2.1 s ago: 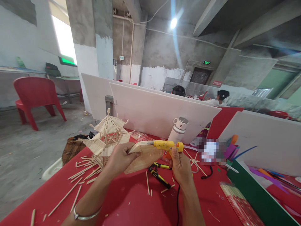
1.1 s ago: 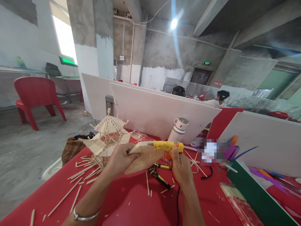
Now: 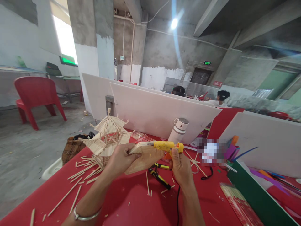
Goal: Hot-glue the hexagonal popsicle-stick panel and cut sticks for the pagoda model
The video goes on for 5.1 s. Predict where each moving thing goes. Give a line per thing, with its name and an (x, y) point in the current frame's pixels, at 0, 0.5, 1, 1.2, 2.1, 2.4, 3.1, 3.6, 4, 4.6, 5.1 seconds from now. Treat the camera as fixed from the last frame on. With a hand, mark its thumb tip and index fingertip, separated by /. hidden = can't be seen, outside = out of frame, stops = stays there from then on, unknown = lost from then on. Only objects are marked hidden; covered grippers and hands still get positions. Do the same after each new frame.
yellow hot glue gun: (168, 146) (168, 146) (168, 147) (168, 146) (168, 147) (168, 147) (168, 147) (167, 147) (167, 147) (169, 147) (156, 152)
left hand: (140, 154)/(135, 158) (140, 154)/(135, 158) (141, 155)/(135, 158) (140, 154)/(137, 158) (141, 154)/(136, 157) (141, 155)/(136, 158) (141, 155)/(137, 158) (142, 155)/(137, 158) (142, 156)/(138, 158) (143, 154)/(141, 155) (142, 153)/(140, 151)
right hand: (174, 149)/(171, 161) (174, 149)/(171, 162) (174, 149)/(171, 162) (174, 149)/(171, 162) (174, 149)/(171, 162) (174, 149)/(171, 162) (173, 149)/(171, 162) (173, 149)/(170, 161) (173, 150)/(170, 162) (174, 151)/(170, 161) (156, 158)/(158, 150)

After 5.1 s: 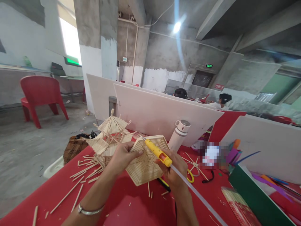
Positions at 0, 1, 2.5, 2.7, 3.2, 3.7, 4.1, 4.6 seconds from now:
hexagonal wooden stick panel: (146, 161) (145, 156) (143, 153) (144, 154) (140, 163) (140, 177) (139, 169) (146, 167)
yellow hot glue gun: (158, 153) (163, 155) (186, 152) (186, 153) (171, 147) (169, 144) (174, 151) (174, 147)
left hand: (145, 153)/(143, 151) (143, 151)/(140, 153) (139, 150)/(136, 154) (138, 152)/(133, 158) (139, 157)/(139, 155) (139, 164)/(143, 152) (143, 159)/(142, 146) (145, 165)/(146, 145)
right hand: (158, 159)/(160, 151) (162, 161)/(164, 152) (175, 154)/(178, 153) (173, 154)/(176, 154) (159, 150)/(160, 149) (158, 148)/(160, 147) (161, 157)/(166, 157) (161, 156)/(163, 151)

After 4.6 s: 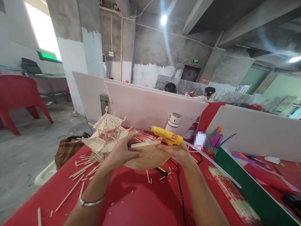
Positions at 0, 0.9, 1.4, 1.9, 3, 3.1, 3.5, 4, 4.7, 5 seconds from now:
hexagonal wooden stick panel: (145, 156) (142, 142) (139, 139) stops
yellow hot glue gun: (167, 136) (174, 135) (170, 135) (168, 135) (170, 135) stops
left hand: (144, 155)/(143, 137) (138, 143)/(133, 147) stops
right hand: (157, 145)/(159, 140) (179, 139)/(175, 143) (173, 140)/(171, 148) (172, 140)/(170, 148) (173, 139)/(172, 147) stops

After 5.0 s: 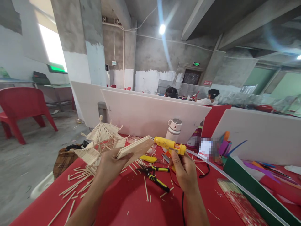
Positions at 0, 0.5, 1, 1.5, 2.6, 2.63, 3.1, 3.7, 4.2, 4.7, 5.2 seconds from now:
hexagonal wooden stick panel: (135, 151) (134, 150) (134, 150) (134, 149) (136, 149) (136, 149) (137, 150) (134, 164) (128, 186) (123, 191) (124, 199)
yellow hot glue gun: (170, 146) (169, 146) (168, 146) (168, 146) (169, 145) (169, 145) (170, 145) (166, 155) (162, 159) (152, 149) (149, 146)
left hand: (132, 154)/(127, 160) (130, 154)/(126, 160) (130, 153)/(127, 160) (130, 153)/(128, 159) (129, 155)/(133, 152) (130, 155)/(133, 153) (133, 154)/(135, 155) (133, 164)/(130, 163) (122, 184)/(123, 175) (115, 190)/(119, 178) (116, 197)/(121, 186)
right hand: (173, 153)/(173, 163) (172, 153)/(172, 162) (171, 152)/(172, 162) (171, 152)/(171, 161) (171, 152)/(172, 162) (171, 152)/(172, 162) (173, 152)/(172, 161) (171, 166)/(167, 163) (168, 168)/(166, 174) (158, 152)/(160, 161) (153, 141)/(156, 150)

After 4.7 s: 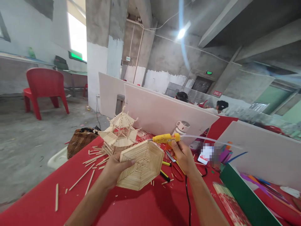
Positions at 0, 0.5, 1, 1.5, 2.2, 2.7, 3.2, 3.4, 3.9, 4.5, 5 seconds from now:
hexagonal wooden stick panel: (141, 165) (142, 170) (145, 181) (145, 181) (146, 181) (146, 181) (147, 182) (148, 183) (146, 177) (145, 173) (146, 173)
yellow hot glue gun: (166, 139) (164, 136) (167, 143) (170, 143) (171, 146) (170, 146) (169, 146) (168, 146) (174, 147) (172, 149) (172, 149)
left hand: (137, 162)/(136, 156) (138, 167)/(139, 162) (139, 175)/(143, 169) (139, 176)/(142, 170) (137, 175)/(141, 168) (137, 176)/(141, 168) (138, 177)/(142, 170) (137, 177)/(142, 169) (137, 173)/(141, 164) (136, 169)/(139, 163) (137, 169)/(139, 163)
right hand: (173, 141)/(172, 149) (169, 132)/(168, 141) (173, 137)/(172, 147) (176, 139)/(175, 149) (177, 143)/(175, 153) (176, 144)/(174, 152) (175, 144)/(175, 154) (175, 144)/(174, 154) (179, 148)/(177, 153) (176, 153)/(174, 157) (175, 153)/(174, 159)

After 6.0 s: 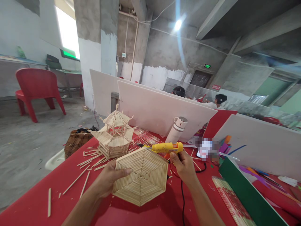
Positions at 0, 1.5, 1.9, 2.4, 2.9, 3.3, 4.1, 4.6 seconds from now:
hexagonal wooden stick panel: (141, 176) (141, 176) (142, 178) (143, 178) (144, 181) (145, 184) (146, 186) (146, 187)
left hand: (132, 172)/(135, 165) (132, 174)/(137, 166) (134, 176)/(138, 167) (135, 175)/(138, 166) (134, 176)/(138, 167) (134, 180)/(140, 169) (135, 182)/(141, 171) (135, 182)/(141, 171)
right hand: (171, 152)/(172, 159) (171, 154)/(172, 160) (176, 153)/(176, 158) (176, 155)/(175, 159) (176, 155)/(174, 160) (172, 153)/(169, 159) (171, 152)/(167, 160) (176, 154)/(172, 162)

